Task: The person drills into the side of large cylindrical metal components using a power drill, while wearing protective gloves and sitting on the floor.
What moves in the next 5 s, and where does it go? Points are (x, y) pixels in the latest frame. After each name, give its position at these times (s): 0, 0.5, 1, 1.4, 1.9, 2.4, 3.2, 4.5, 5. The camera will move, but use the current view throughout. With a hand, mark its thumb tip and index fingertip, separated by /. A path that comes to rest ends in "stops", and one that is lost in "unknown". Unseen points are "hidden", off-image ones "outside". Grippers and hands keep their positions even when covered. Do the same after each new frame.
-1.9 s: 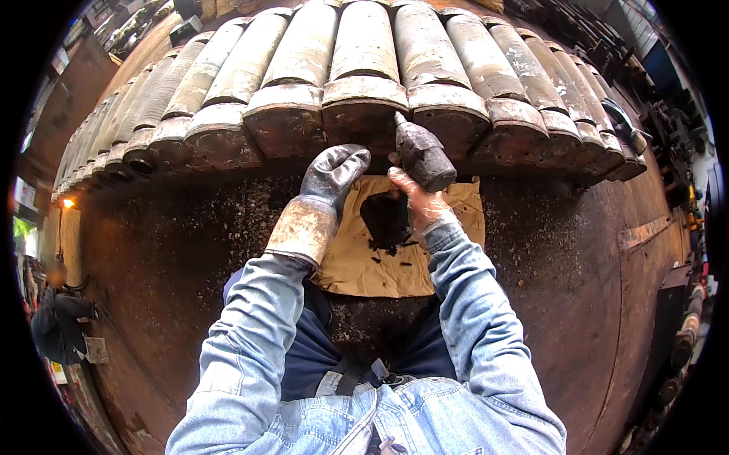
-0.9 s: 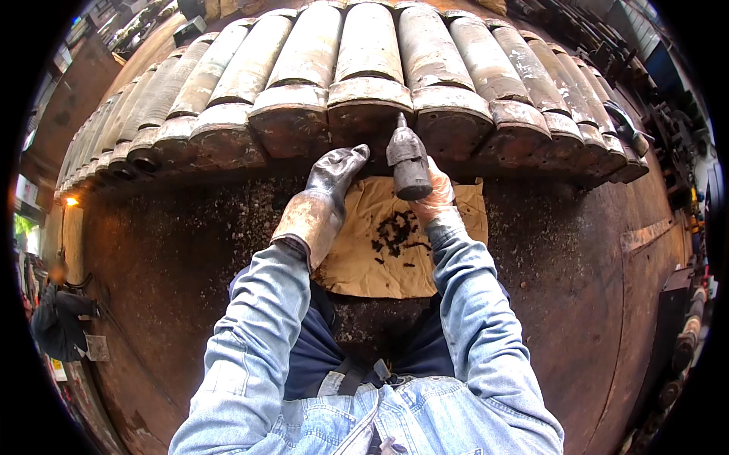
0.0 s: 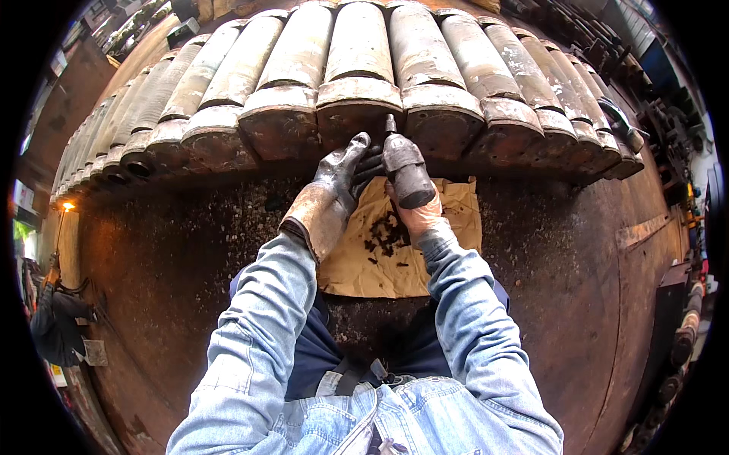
dark cordless power drill: (406, 169) (405, 161) (410, 187) (465, 185) (536, 220) (537, 229) (471, 223) (440, 241) (445, 229)
small metal driver bit: (391, 117) (392, 118) hidden hidden hidden hidden (424, 188) (385, 230) (385, 210)
left hand: (365, 134)/(377, 149) (363, 133)/(372, 145) (375, 132)/(385, 144) (375, 161)/(358, 159) (374, 191)/(365, 191) (376, 215)/(368, 213) (417, 192)/(425, 181) (384, 228)/(390, 233) (377, 210)/(384, 212)
right hand: (387, 187)/(394, 165) (397, 179)/(402, 158) (387, 203)/(393, 164) (434, 202)/(444, 171) (505, 233)/(502, 216) (500, 236)/(511, 218) (450, 240)/(453, 228) (433, 277)/(422, 257) (430, 263)/(422, 237)

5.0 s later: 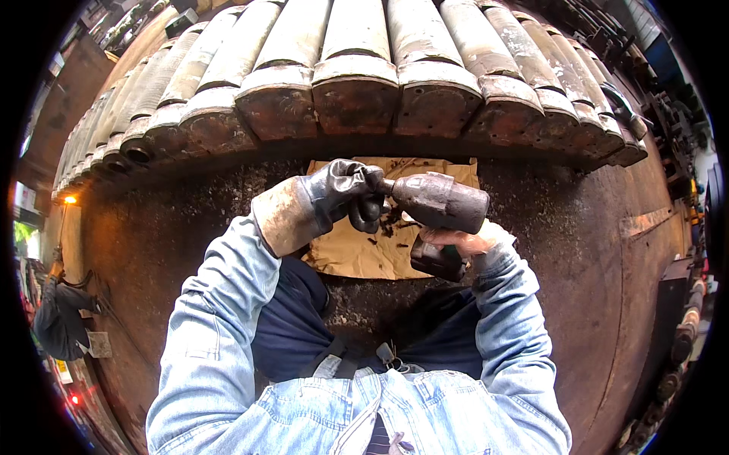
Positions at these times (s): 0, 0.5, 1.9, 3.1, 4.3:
dark cordless power drill: (441, 204) (438, 196) (433, 185) (432, 158) (394, 163)
small metal driver bit: (379, 184) (377, 172) (372, 163) hidden hidden
left hand: (371, 184)/(378, 187) (373, 166)/(377, 173) (367, 144)/(372, 153) (371, 188)/(360, 178) (359, 181)/(349, 165)
right hand: (426, 238)/(417, 212) (425, 229)/(419, 206) (415, 217)/(406, 199) (409, 176)/(410, 179) (385, 164)/(391, 157)

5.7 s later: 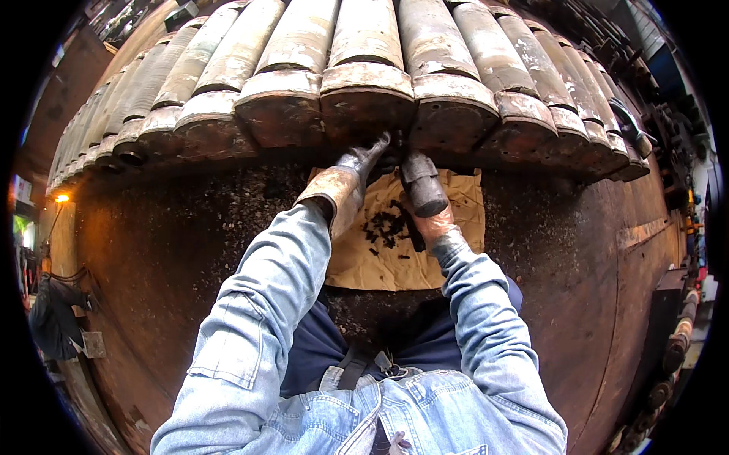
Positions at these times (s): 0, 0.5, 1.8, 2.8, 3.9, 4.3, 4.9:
dark cordless power drill: (423, 184) (414, 188) (409, 201) (475, 192) (494, 181) (461, 193) (402, 183)
small metal driver bit: hidden hidden hidden (451, 127) (471, 114) (425, 132) hidden
left hand: (391, 135)/(385, 141) (384, 141)/(390, 153) (402, 142)/(415, 162) (379, 157)/(374, 151) (385, 155)/(382, 155) (358, 200)/(349, 192) (327, 195)/(320, 186)
right hand: (401, 196)/(408, 182) (398, 200)/(403, 190) (407, 211)/(416, 187) (443, 208)/(457, 181) (460, 195)/(471, 174) (433, 206)/(445, 180) (378, 203)/(383, 198)

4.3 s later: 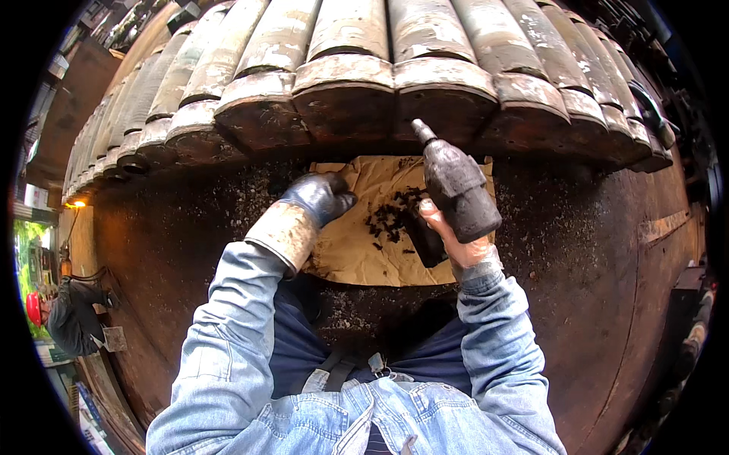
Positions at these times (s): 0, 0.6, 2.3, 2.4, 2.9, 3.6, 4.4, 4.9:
dark cordless power drill: (458, 191) (400, 178) (379, 178) (380, 178) (383, 180) (379, 190) (446, 194) (462, 189)
small metal driver bit: (417, 124) hidden hidden hidden hidden hidden (419, 130) (431, 113)
left hand: (354, 196)/(346, 187) (320, 192)/(315, 182) (327, 180)/(323, 174) (328, 179)/(324, 172) (356, 148)/(353, 148) (378, 133)/(392, 146) (363, 163)/(363, 150) (355, 169)/(345, 160)
right hand: (427, 206)/(441, 177) (374, 200)/(382, 194) (373, 190)/(384, 167) (373, 191)/(385, 168) (375, 192)/(380, 177) (379, 203)/(387, 180) (410, 210)/(425, 186) (419, 205)/(434, 177)

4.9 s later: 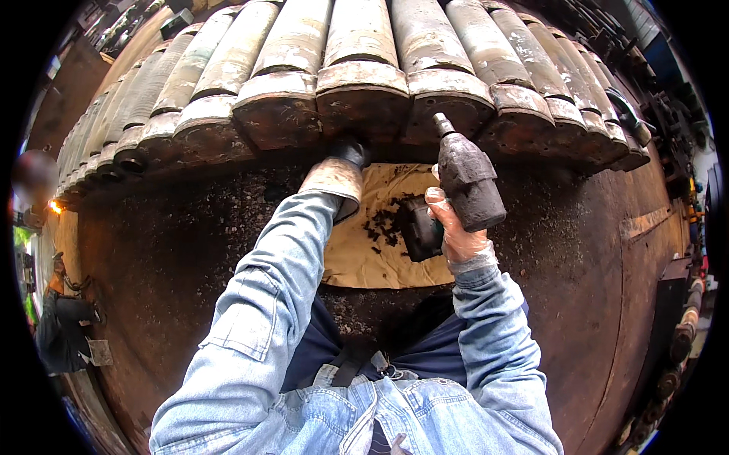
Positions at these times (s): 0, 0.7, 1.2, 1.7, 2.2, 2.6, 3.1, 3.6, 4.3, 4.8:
dark cordless power drill: (467, 183) (460, 178) (459, 180) (460, 180) (445, 178) (383, 171) (360, 166) (355, 171) (348, 173) (346, 173)
small metal driver bit: (439, 117) (426, 117) (424, 115) (425, 113) (407, 119) hidden hidden hidden hidden hidden
left hand: (359, 172)/(347, 164) (363, 166)/(349, 167) (347, 170)/(344, 165) (351, 172)/(356, 169) (363, 171)/(354, 166) (323, 155)/(319, 156) (299, 149)/(306, 150) (297, 148)/(303, 149) (312, 146)/(306, 148) (316, 145)/(309, 141)
right hand: (430, 199)/(441, 174) (425, 198)/(434, 172) (424, 203)/(431, 179) (424, 203)/(434, 182) (411, 202)/(415, 189) (359, 193)/(364, 185) (335, 178)/(343, 168) (344, 174)/(349, 165) (344, 185)/(357, 166) (345, 187)/(357, 165)

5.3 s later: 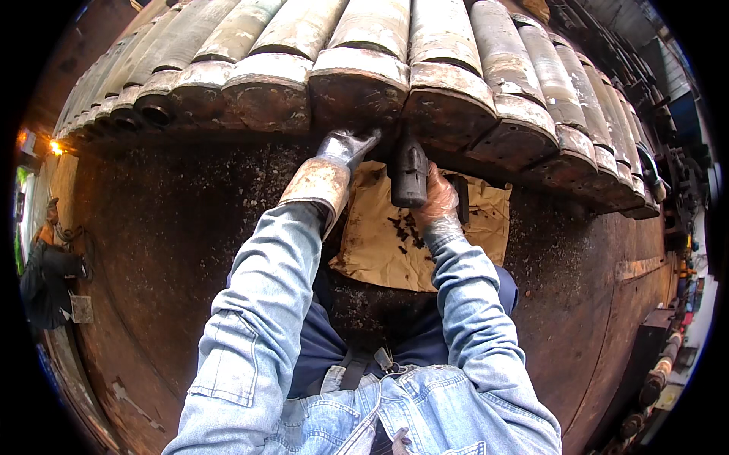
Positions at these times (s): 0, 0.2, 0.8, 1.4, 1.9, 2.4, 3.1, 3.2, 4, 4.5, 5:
left hand: (383, 136)/(368, 129) (382, 137)/(366, 129) (383, 139)/(363, 129) (383, 141)/(368, 130) (384, 139)/(373, 118) (378, 142)/(362, 136) (375, 140)/(358, 132) (373, 140)/(356, 132) (377, 137)/(361, 132) (388, 137)/(372, 127) (405, 118)/(403, 131)
right hand: (409, 183)/(421, 164) (419, 184)/(426, 164) (423, 184)/(431, 161) (419, 180)/(429, 163) (412, 185)/(422, 161) (412, 186)/(424, 161) (409, 186)/(421, 164) (409, 186)/(421, 165) (410, 187)/(425, 164) (418, 195)/(429, 166) (415, 203)/(434, 163)

